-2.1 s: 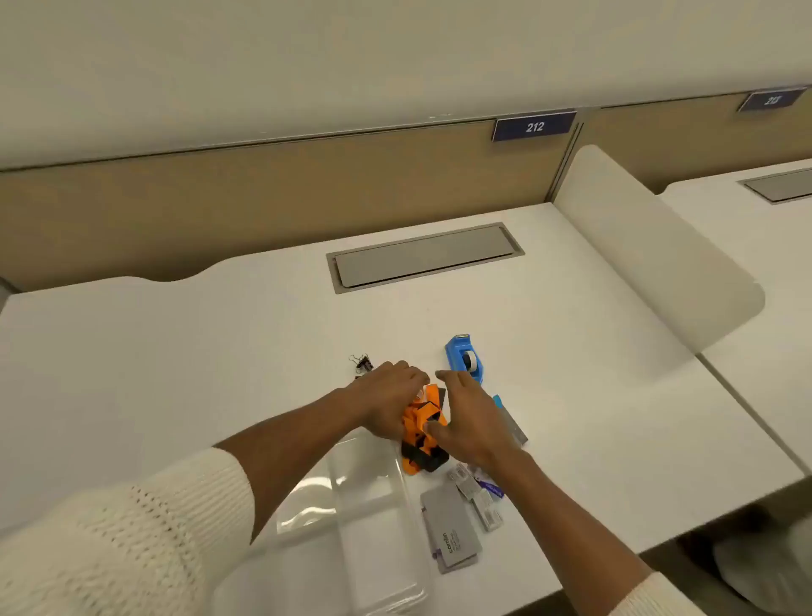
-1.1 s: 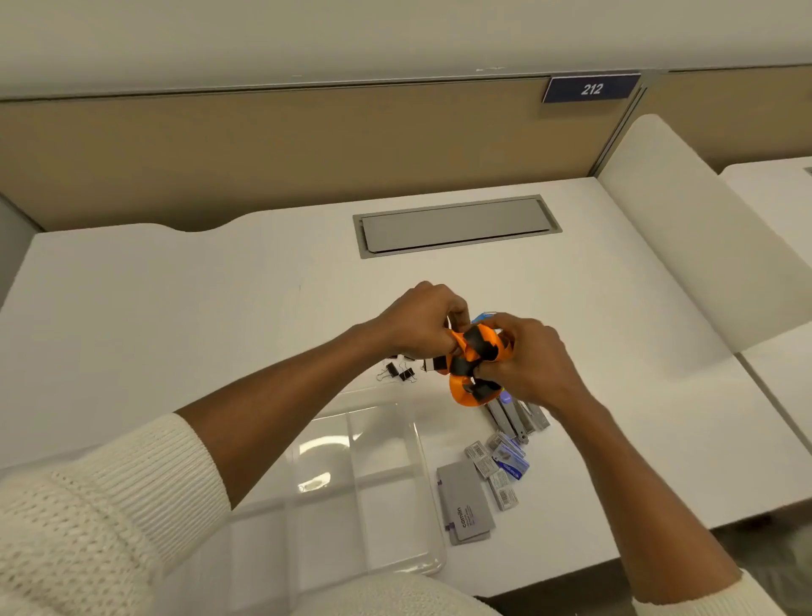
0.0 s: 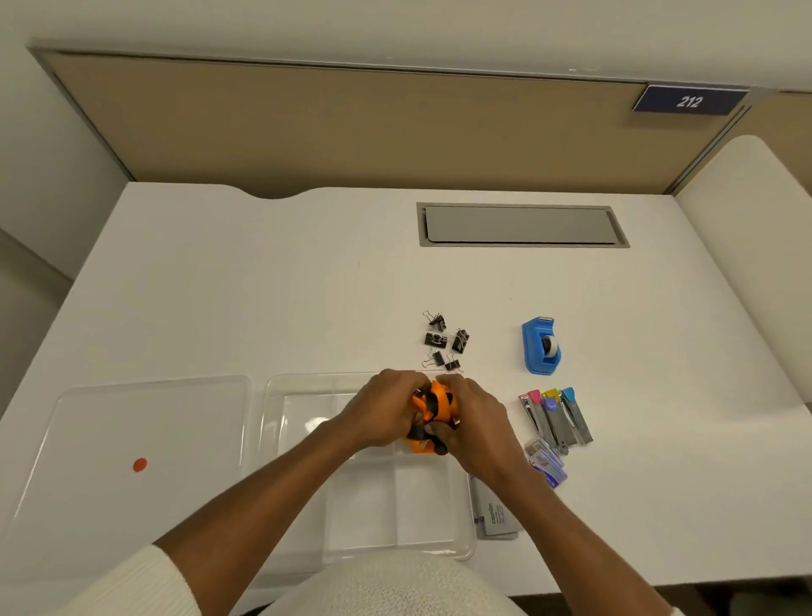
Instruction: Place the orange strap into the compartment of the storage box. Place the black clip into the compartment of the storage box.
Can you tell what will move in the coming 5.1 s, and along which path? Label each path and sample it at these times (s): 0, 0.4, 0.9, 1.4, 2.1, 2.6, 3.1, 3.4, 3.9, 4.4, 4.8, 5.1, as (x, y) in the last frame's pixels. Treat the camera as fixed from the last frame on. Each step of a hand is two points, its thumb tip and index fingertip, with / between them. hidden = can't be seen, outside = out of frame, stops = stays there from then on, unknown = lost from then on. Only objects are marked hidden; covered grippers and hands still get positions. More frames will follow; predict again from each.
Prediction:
bunch of black binder clips: (444, 342) (444, 342) (444, 342) (444, 342) (445, 337) (449, 338) (446, 340) (440, 332) (438, 437) (441, 508) (436, 512) (433, 513)
left hand: (416, 414)/(430, 396) (418, 419)/(419, 392) (414, 423)/(423, 406) (404, 428)/(422, 410) (428, 351)/(449, 305) (436, 342)/(440, 333) (435, 354)/(433, 334) (427, 345)/(427, 325) (415, 455)/(423, 429) (421, 518)/(439, 488) (439, 521)/(444, 498) (495, 497)/(491, 460)
right hand: (430, 425)/(437, 385) (443, 440)/(433, 414) (441, 429)/(433, 419) (436, 434)/(414, 422) (427, 358)/(465, 324) (447, 353)/(454, 343) (453, 351)/(458, 345) (457, 351)/(463, 346) (459, 443)/(462, 434) (427, 511)/(431, 478) (445, 514)/(442, 496) (504, 524)/(523, 512)

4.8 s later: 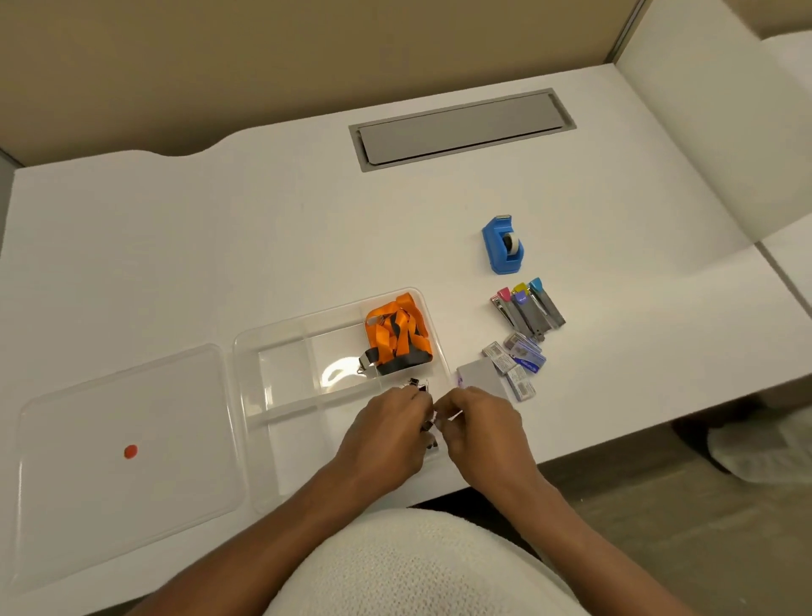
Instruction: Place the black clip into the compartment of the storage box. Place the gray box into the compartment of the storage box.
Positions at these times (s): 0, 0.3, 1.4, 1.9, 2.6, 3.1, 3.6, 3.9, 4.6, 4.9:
orange and black strap: (397, 334) (397, 334) (397, 334) (397, 334) (397, 334) (380, 323) (385, 324) (394, 335) (391, 317) (399, 333)
flat gray box: (480, 378) (488, 393) (498, 380) (365, 351) (326, 357) stops
left hand: (433, 425)/(434, 404) (480, 391)/(471, 360) (502, 372)/(486, 343) (285, 357)/(257, 355) (243, 403)/(230, 387) stops
right hand: (437, 417)/(431, 403) (494, 412)/(510, 399) (500, 396)/(519, 382) (365, 359)/(382, 341) (354, 356)/(350, 340) (388, 346)/(363, 329) (356, 358)/(365, 344) (401, 338)/(403, 326) (376, 349)/(363, 337) (328, 358)/(340, 336)

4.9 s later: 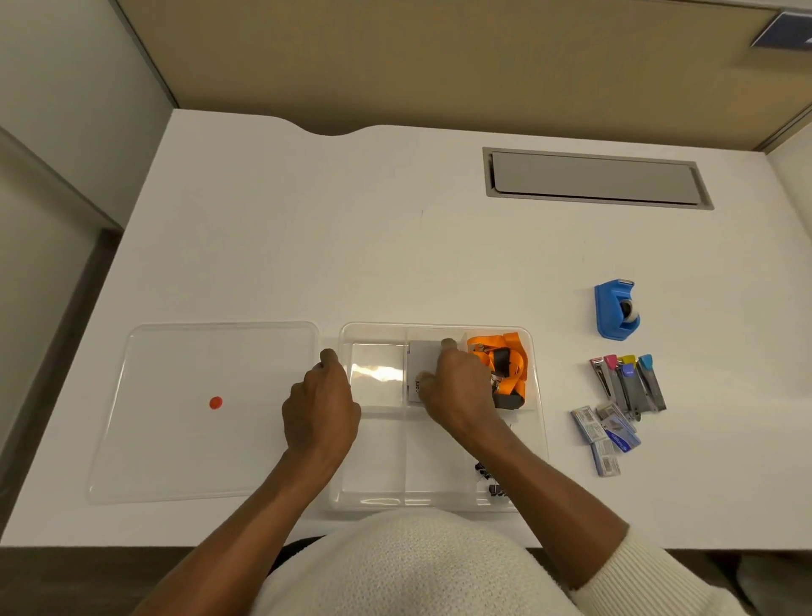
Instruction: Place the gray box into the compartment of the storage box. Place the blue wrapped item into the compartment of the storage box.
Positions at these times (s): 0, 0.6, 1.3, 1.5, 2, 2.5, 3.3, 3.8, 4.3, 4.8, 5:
bunch of small blue and white packets: (605, 434) (605, 434) (605, 434) (617, 434) (628, 439) (644, 475) (519, 438) (423, 450) (404, 468) stops
left hand: (340, 398)/(330, 368) (339, 400)/(333, 373) (586, 447)/(567, 402) (620, 477)/(602, 412) (613, 466)/(608, 412) (598, 473)/(609, 441) (468, 451)/(464, 425) (379, 462)/(374, 434) (392, 492)/(393, 460) (393, 482)/(389, 451) (395, 480)/(389, 449)
right hand: (426, 373)/(441, 355) (433, 384)/(436, 345) (628, 439)/(657, 427) (618, 438)/(640, 422) (637, 446)/(651, 432) (651, 479)/(672, 474) (516, 444)/(536, 415) (412, 457)/(430, 436) (404, 468)/(424, 448) (421, 473)/(421, 441) (419, 475)/(420, 447)

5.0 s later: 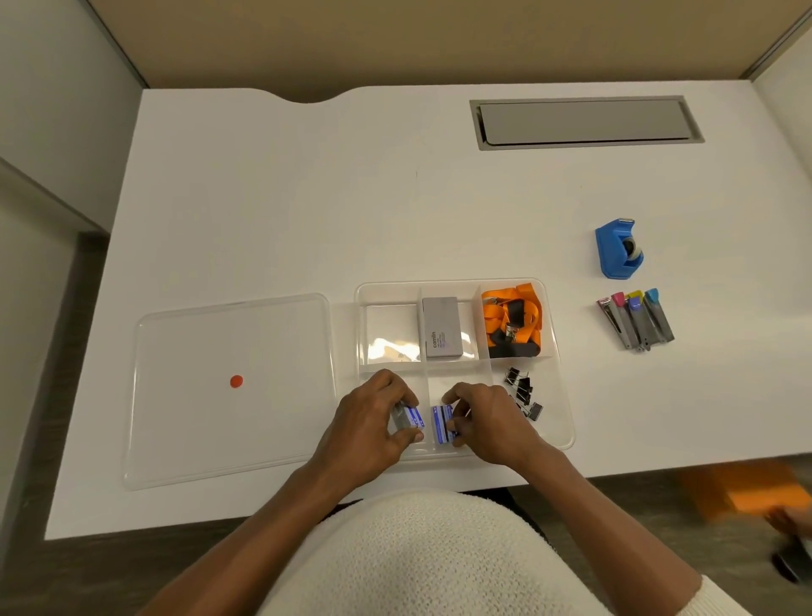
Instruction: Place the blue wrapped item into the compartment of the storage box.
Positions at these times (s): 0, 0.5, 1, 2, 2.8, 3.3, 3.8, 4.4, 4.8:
bunch of small blue and white packets: (435, 423) (436, 418) (489, 408) (474, 408) (465, 405) (465, 406) (461, 400) (445, 424) (446, 426)
left hand: (426, 431)/(416, 403) (444, 425)/(442, 390) (474, 439)/(480, 401) (483, 422)/(474, 392) (471, 381)/(476, 372) (462, 388)/(467, 376) (460, 377)/(448, 377) (434, 411)/(423, 409) (432, 415)/(422, 411)
right hand: (447, 426)/(444, 401) (443, 419)/(444, 397) (509, 396)/(513, 373) (488, 401)/(494, 377) (492, 371)/(486, 360) (491, 373)/(486, 369) (487, 373)/(487, 360) (450, 418)/(454, 404) (449, 421)/(431, 388)

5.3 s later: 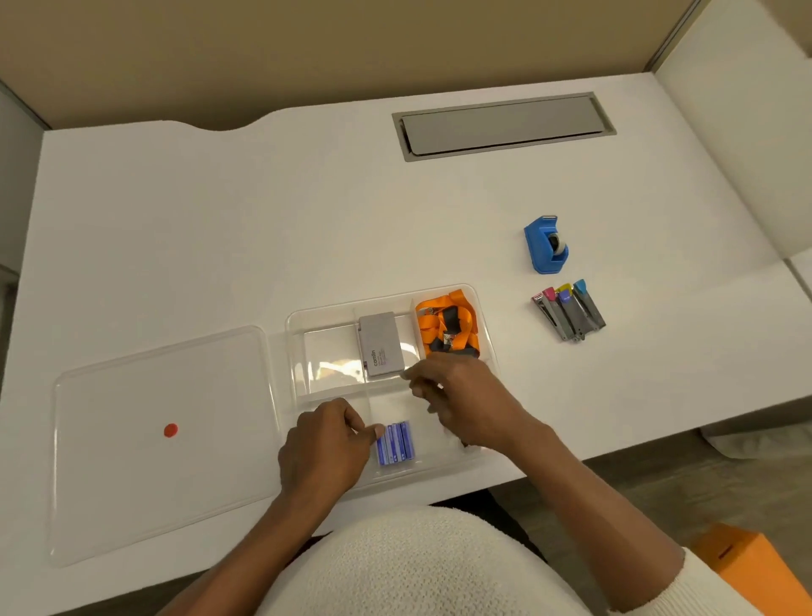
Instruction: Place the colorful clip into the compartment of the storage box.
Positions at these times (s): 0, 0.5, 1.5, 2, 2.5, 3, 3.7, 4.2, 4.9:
pink and purple tipped staplers: (558, 314) (558, 314) (550, 288) (544, 292) (331, 335) (340, 334) (332, 335) (310, 346) (308, 351)
yellow and blue tipped staplers: (584, 306) (584, 306) (578, 285) (601, 302) (434, 330) (411, 367) (376, 362) (344, 335) hidden
left hand: (382, 420)/(361, 429) (585, 339)/(551, 334) (567, 319)/(538, 290) (544, 314)/(521, 301) (339, 355)/(326, 344) (320, 354)/(319, 343) (339, 350)/(290, 305) (312, 352)/(287, 345) (290, 366)/(288, 369)
right hand: (423, 386)/(410, 368) (587, 314)/(607, 283) (579, 303)/(581, 273) (581, 317)/(598, 277) (422, 351)/(427, 298) (395, 384)/(406, 332) (356, 383)/(372, 332) (326, 355)/(342, 310) (318, 362)/(324, 318)

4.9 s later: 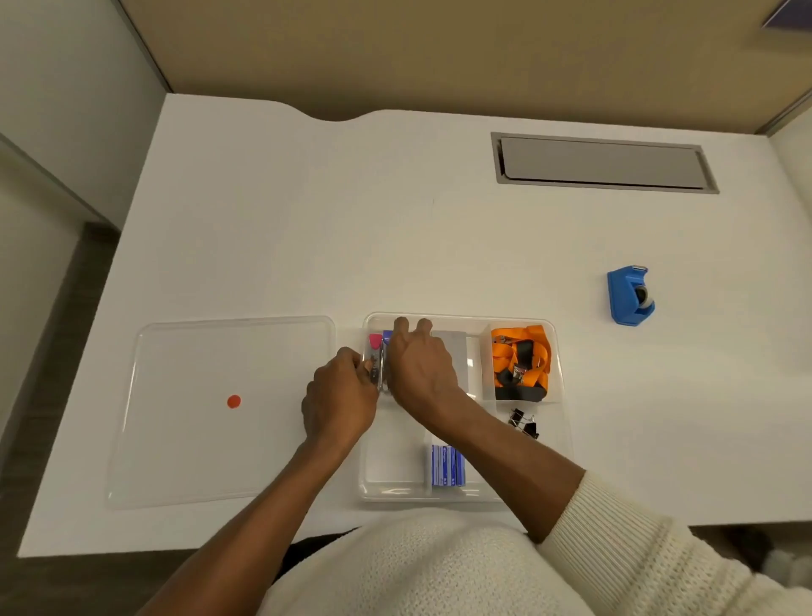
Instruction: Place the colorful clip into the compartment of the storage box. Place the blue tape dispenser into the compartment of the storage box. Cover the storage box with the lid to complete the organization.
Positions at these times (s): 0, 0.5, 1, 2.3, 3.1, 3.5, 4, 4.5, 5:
blue tape dispenser: (629, 296) (629, 296) (641, 295) (420, 450) (363, 477) (293, 529) stops
clear plastic lid with red dot: (233, 401) (233, 401) (233, 401) (233, 401) (233, 401) (233, 401) (226, 403) (208, 408) (211, 394)
left hand: (361, 365)/(356, 367) (445, 328)/(421, 338) (603, 293)/(628, 258) (361, 388)/(342, 382) (358, 427)/(342, 433) (246, 392)/(225, 400) (222, 393)/(144, 402) (195, 407)/(92, 416) (169, 378)/(104, 403)
right hand: (388, 368)/(401, 325) (594, 337)/(613, 321) (618, 319)/(661, 302) (411, 432)/(417, 388) (369, 459)/(388, 418) (297, 416)/(321, 368) (254, 439)/(300, 376) (246, 445)/(289, 376) (262, 381)/(309, 326)

